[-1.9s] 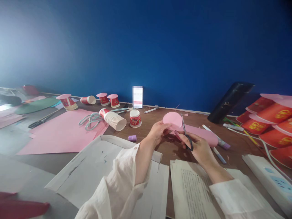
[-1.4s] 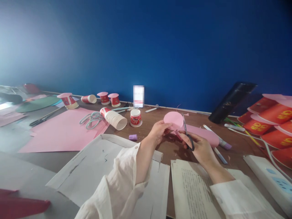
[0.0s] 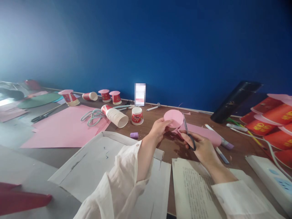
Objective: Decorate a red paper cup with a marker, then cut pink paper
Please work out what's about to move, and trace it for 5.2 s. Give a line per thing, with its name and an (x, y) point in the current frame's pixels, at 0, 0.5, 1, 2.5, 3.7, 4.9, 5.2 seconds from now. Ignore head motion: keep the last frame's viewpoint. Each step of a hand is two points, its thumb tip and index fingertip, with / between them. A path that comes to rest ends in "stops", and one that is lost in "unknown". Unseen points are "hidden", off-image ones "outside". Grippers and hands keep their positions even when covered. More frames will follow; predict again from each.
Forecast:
right hand: (181, 134)/(180, 133) (181, 134)/(180, 133) (181, 134)/(179, 134) (180, 135)/(179, 134) (181, 134)/(180, 134) (180, 135)/(179, 137) (180, 134)/(179, 140)

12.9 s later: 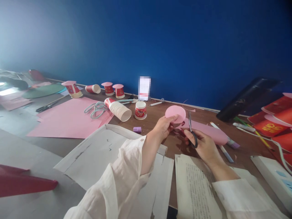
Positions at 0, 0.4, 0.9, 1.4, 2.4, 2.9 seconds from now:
left hand: (179, 115)/(176, 116) (178, 114)/(174, 116) (178, 116)/(176, 118) (180, 116)/(178, 118) (182, 119)/(180, 122) (182, 119)/(180, 121)

